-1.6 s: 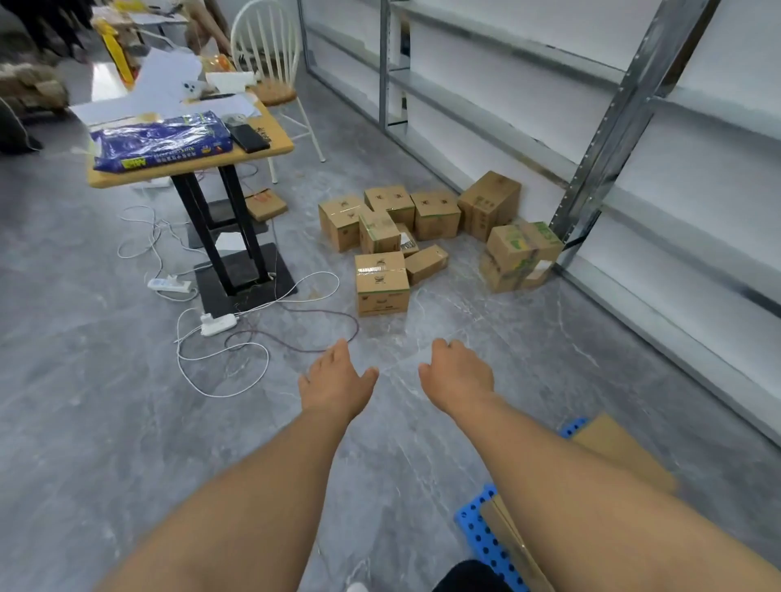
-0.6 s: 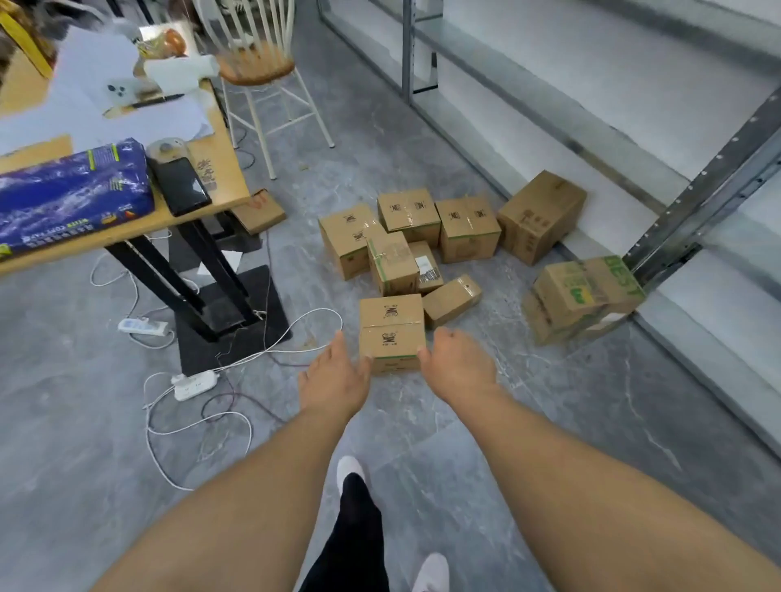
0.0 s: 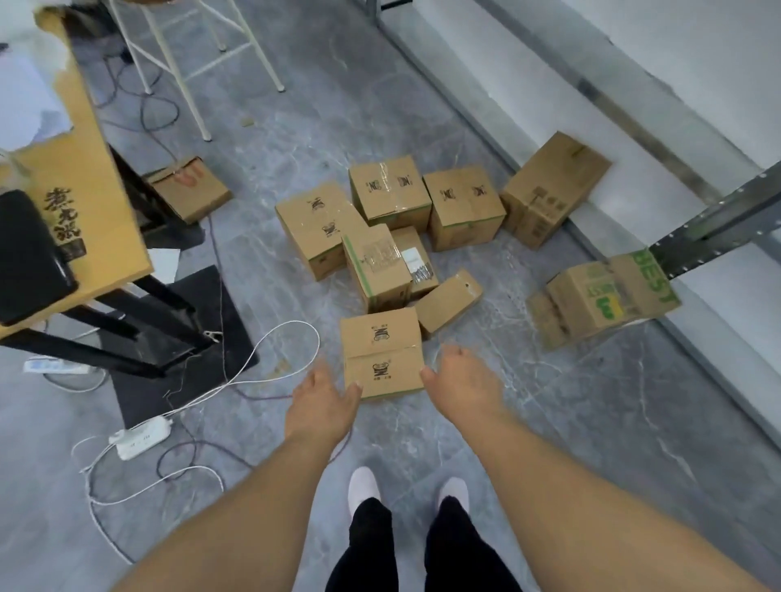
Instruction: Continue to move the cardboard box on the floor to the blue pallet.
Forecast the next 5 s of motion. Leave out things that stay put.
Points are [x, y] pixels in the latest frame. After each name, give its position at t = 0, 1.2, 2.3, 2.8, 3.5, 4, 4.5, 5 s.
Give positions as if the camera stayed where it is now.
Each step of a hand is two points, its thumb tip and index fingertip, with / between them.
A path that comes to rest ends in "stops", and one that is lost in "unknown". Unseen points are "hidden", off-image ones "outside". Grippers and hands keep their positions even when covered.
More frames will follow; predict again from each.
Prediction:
cardboard box with black logos and green stripe: [382, 353] [380, 352] [509, 325] outside outside hidden hidden hidden
left hand: [354, 379]/[318, 354] [363, 381]/[349, 376] [462, 353]/[442, 331] [697, 541]/[675, 486] outside unknown
right hand: [428, 361]/[445, 354] [415, 371]/[426, 369] [566, 403]/[570, 398] outside unknown

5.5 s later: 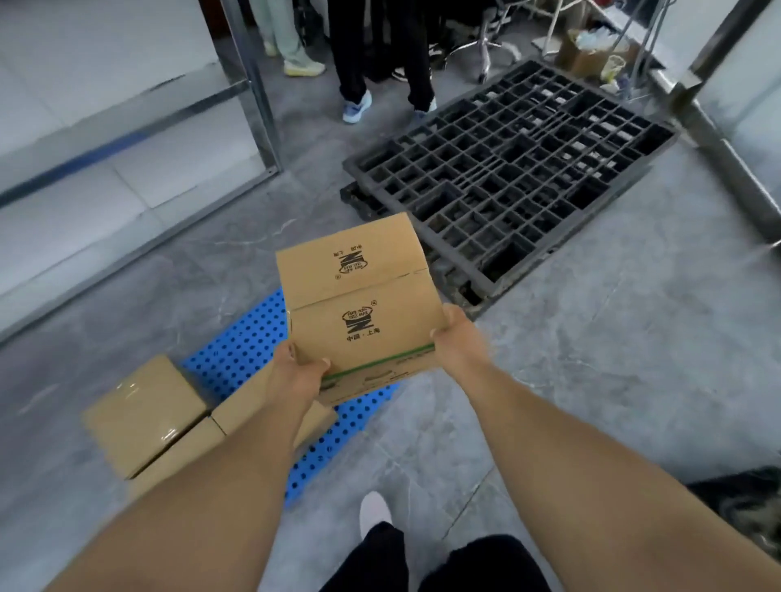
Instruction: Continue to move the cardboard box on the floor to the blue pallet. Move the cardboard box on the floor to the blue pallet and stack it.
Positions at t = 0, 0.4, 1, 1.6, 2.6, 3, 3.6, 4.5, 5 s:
cardboard box with black logos and green stripe: [360, 303] [371, 284] [358, 334] [348, 352] [346, 357] [346, 355] [341, 350] stops
left hand: [326, 355]/[298, 341] [344, 348]/[320, 337] [346, 373]/[330, 368] [336, 391]/[321, 386] [332, 401]/[311, 385] [333, 400]/[311, 385] [339, 403]/[314, 400] [352, 503]/[311, 529] outside
right hand: [440, 330]/[434, 307] [428, 295]/[420, 280] [393, 328]/[385, 322] [378, 343]/[370, 335] [374, 343]/[371, 339] [373, 343]/[370, 336] [382, 354]/[382, 347] [373, 418]/[368, 408] [260, 551]/[250, 528]

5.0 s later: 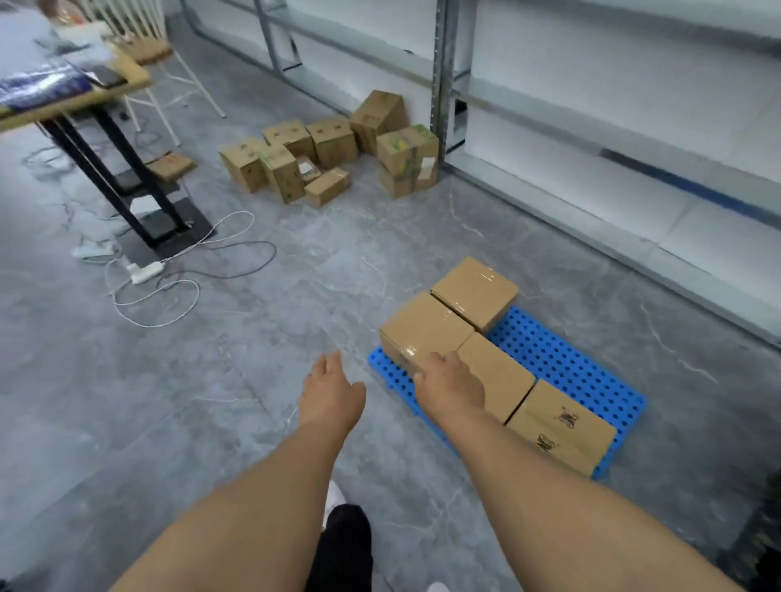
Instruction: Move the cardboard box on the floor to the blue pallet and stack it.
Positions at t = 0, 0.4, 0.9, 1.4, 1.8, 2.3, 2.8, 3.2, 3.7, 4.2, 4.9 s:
left hand: [355, 379]/[329, 347] [252, 267]/[240, 272] [230, 183]/[216, 186] [244, 116]/[222, 108] [244, 105]/[230, 107] [240, 80]/[228, 85] [247, 89]/[234, 95] [259, 120]/[249, 126] [271, 158]/[264, 166] [265, 158]/[268, 166] [280, 169]/[270, 179]
right hand: [421, 367]/[430, 361] [307, 253]/[327, 257] [273, 179]/[292, 185] [280, 107]/[295, 114] [281, 92]/[292, 97] [270, 69]/[282, 75] [276, 78]/[284, 84] [283, 113]/[291, 117] [288, 155]/[296, 153] [287, 160]/[299, 159] [301, 154]/[307, 157]

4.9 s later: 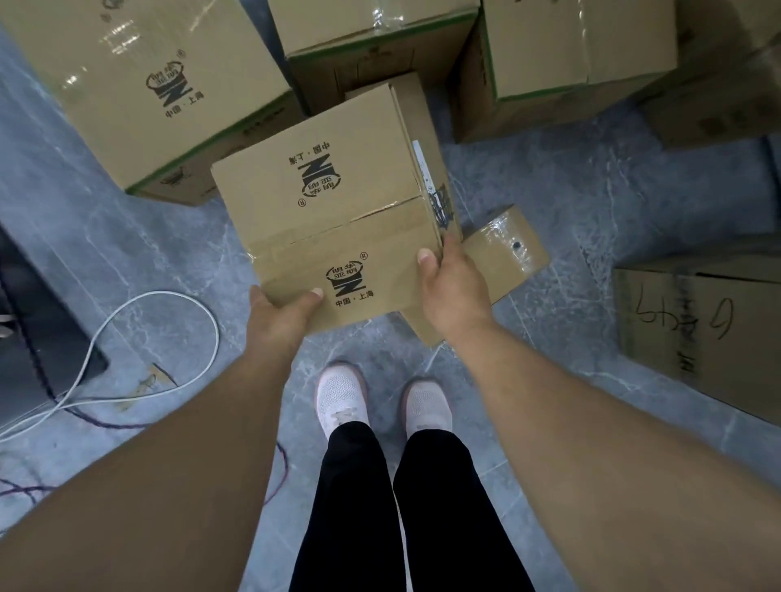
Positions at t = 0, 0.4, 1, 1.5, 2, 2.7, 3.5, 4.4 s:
cardboard box with black logos and printed table: [330, 214] [373, 224] [773, 419] hidden hidden outside outside outside
left hand: [317, 287]/[270, 285] [320, 327]/[292, 286] unknown
right hand: [426, 244]/[443, 224] [500, 275]/[493, 272] outside unknown

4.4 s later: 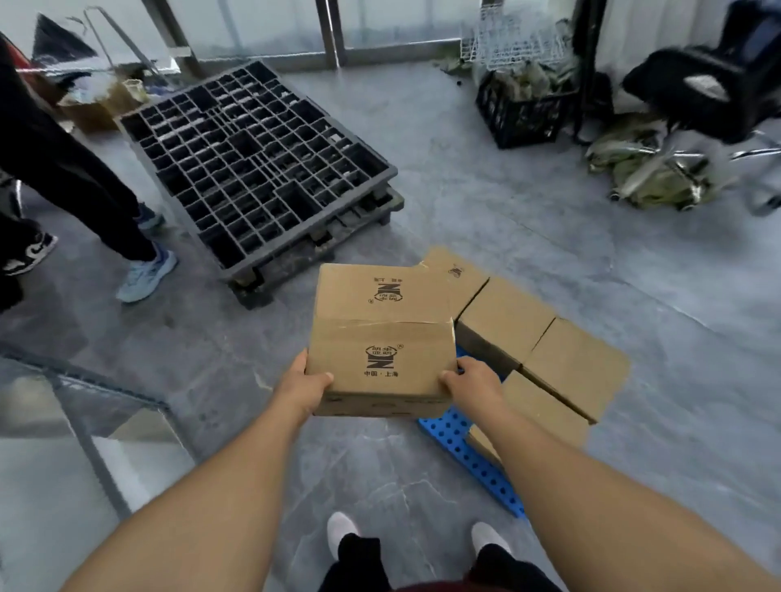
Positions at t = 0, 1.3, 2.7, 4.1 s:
cardboard box with black logos and printed table: [383, 337] [447, 364] [452, 381] [452, 382]
left hand: [329, 373]/[322, 349] [413, 363]/[415, 351] [414, 376]/[424, 363] [414, 374]/[421, 357]
right hand: [443, 369]/[445, 375] [472, 395]/[471, 401] [472, 418]/[476, 412] [481, 410]/[482, 407]

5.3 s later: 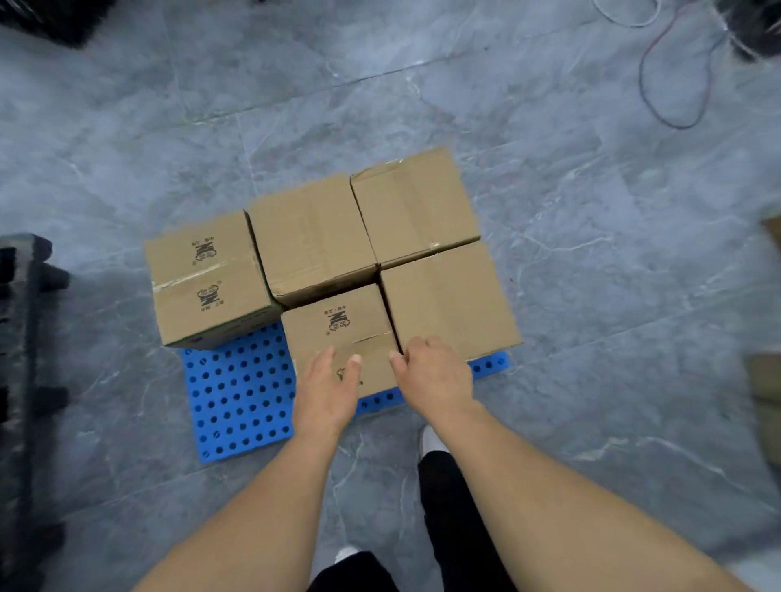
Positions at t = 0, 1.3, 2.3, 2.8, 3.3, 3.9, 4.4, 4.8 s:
left hand: [354, 351]/[329, 341] outside outside outside outside outside outside outside
right hand: [393, 344]/[407, 353] outside outside outside outside outside outside outside

